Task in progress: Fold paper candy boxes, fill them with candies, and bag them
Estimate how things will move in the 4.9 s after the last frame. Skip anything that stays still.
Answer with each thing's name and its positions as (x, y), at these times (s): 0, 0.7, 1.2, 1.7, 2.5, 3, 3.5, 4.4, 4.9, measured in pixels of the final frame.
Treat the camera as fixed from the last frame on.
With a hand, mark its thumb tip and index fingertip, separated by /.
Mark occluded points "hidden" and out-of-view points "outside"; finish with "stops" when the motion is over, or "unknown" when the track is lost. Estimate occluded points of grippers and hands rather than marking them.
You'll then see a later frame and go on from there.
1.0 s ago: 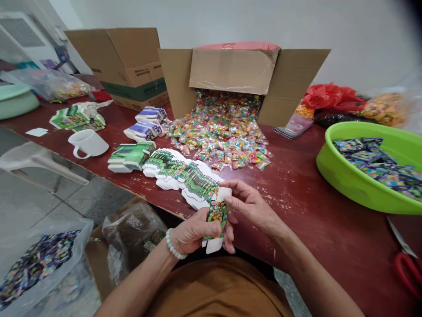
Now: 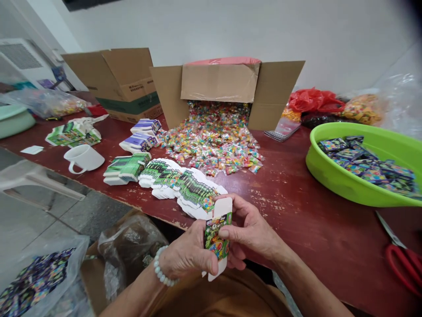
green printed candy box: (218, 236) (220, 219) (215, 227) (214, 231) (214, 233) (216, 233) (193, 256) (216, 227) (209, 235)
left hand: (216, 267)/(238, 251) (222, 219)/(212, 201) (215, 213)/(215, 206) (210, 208)/(225, 217) (212, 209)/(227, 227) (215, 213)/(224, 204) (196, 253)/(199, 234) (222, 236)/(226, 225) (209, 210)/(221, 217)
right hand: (220, 233)/(216, 206) (224, 209)/(221, 195) (222, 204)/(224, 209) (221, 212)/(220, 212) (220, 211)/(222, 215) (221, 217)/(219, 220) unknown

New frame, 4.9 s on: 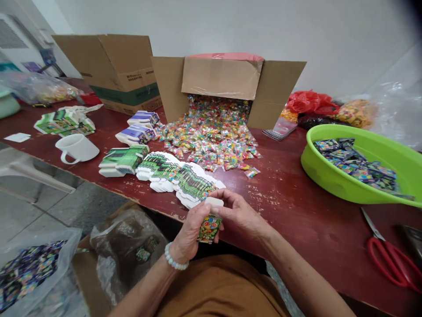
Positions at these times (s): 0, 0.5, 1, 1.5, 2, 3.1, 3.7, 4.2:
green printed candy box: (210, 225) (210, 226) (207, 226) (208, 227) (207, 228) (129, 230) hidden hidden
green printed candy box: hidden hidden hidden hidden hidden (210, 196) (217, 230) (209, 228)
left hand: (210, 202)/(220, 209) (207, 201)/(221, 205) (210, 202)/(218, 204) (204, 195)/(221, 197) (208, 199)/(220, 197) (143, 218)/(137, 207) (220, 232)/(236, 225) (214, 232)/(227, 227)
right hand: (214, 208)/(211, 201) (216, 205)/(213, 200) (221, 206)/(215, 205) (215, 209)/(210, 213) (213, 211)/(211, 213) (214, 195)/(222, 185) (217, 197)/(216, 199) (221, 198)/(216, 187)

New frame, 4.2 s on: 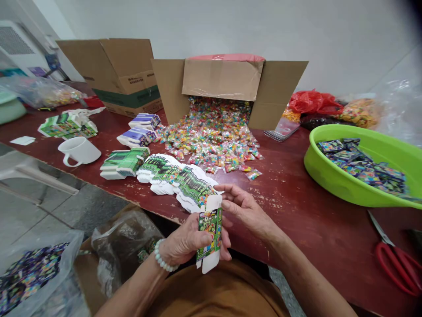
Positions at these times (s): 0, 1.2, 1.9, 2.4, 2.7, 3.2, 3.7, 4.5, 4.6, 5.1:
green printed candy box: (209, 233) (209, 227) (214, 237) (212, 230) (215, 220) (218, 219) (217, 230) (218, 225) (217, 226) (217, 244)
left hand: (213, 238)/(227, 232) (213, 229)/(222, 237) (225, 234)/(228, 243) (227, 233)/(225, 238) (225, 215)/(225, 214) (219, 215)/(213, 196) (220, 212)/(218, 202) (215, 201)/(233, 219) (214, 201)/(231, 209) (223, 235)/(226, 224)
right hand: (221, 202)/(216, 190) (229, 229)/(218, 215) (232, 225)/(233, 230) (222, 223)/(223, 214) (225, 206)/(225, 216) (224, 208)/(223, 198) (223, 208)/(222, 203) (225, 204)/(226, 207) (225, 207)/(226, 211) (253, 172)/(254, 168)

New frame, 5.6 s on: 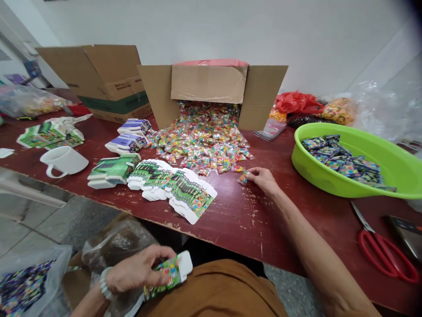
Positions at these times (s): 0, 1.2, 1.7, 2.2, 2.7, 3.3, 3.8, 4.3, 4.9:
green printed candy box: (165, 276) (199, 234) (201, 231) (196, 231) (127, 248) hidden hidden hidden hidden
green printed candy box: (200, 203) hidden hidden hidden (201, 204) (202, 216) (203, 231) (201, 229) (209, 215)
left hand: (171, 279)/(175, 268) (197, 205)/(210, 200) (199, 203)/(213, 198) (195, 207)/(203, 198) (123, 234)/(126, 229) (200, 209)/(201, 195) (202, 247)/(221, 230) (209, 252)/(218, 238) (211, 216)/(201, 196)
right hand: (244, 175)/(246, 174) (209, 220)/(206, 221) (207, 211)/(205, 214) (198, 247)/(193, 211) (207, 202)/(216, 182) (214, 196)/(216, 200) (210, 198)/(207, 197) (214, 214)/(208, 205) (213, 203)/(211, 190)

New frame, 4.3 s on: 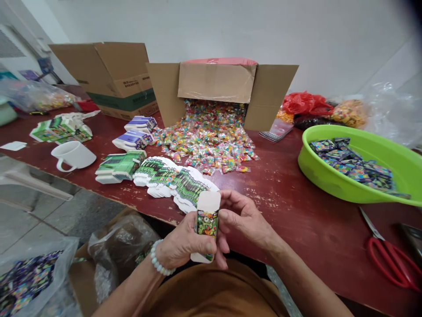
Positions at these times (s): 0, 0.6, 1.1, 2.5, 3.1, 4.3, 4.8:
green printed candy box: (206, 228) (214, 216) (213, 224) (212, 227) (211, 229) (207, 224) (211, 227)
small clear candy packet: hidden hidden hidden hidden (245, 169) (218, 203) hidden
left hand: (216, 251)/(224, 238) (216, 216)/(206, 196) (213, 211)/(212, 204) (213, 204)/(226, 217) (206, 202)/(217, 200) (213, 225)/(215, 206) (220, 230)/(223, 212)
right hand: (221, 214)/(214, 205) (219, 203)/(217, 190) (219, 202)/(222, 204) (216, 208)/(216, 209) (216, 211)/(210, 216) (224, 201)/(223, 195) (221, 213)/(217, 213)

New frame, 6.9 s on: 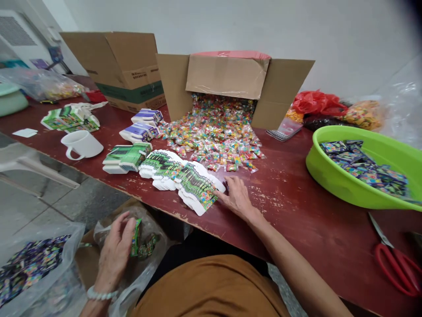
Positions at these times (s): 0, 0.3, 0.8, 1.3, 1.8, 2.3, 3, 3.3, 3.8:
green printed candy box: (208, 196) (209, 196) (216, 221) (211, 217) (218, 213) (216, 221) (213, 222) (212, 221) (213, 235)
left hand: (133, 218)/(131, 213) (150, 211)/(146, 201) (221, 234)/(236, 228) (229, 221)/(229, 225) (219, 211)/(204, 188) (217, 205)/(216, 205) (210, 194)/(227, 200) (210, 196)/(225, 202) (219, 226)/(219, 218)
right hand: (215, 192)/(223, 179) (216, 192)/(222, 187) (225, 196)/(223, 198) (224, 202)/(216, 186) (225, 199)/(227, 186) (222, 200)/(223, 195) (218, 203)/(218, 203) (219, 201)/(219, 206) (249, 167)/(249, 165)

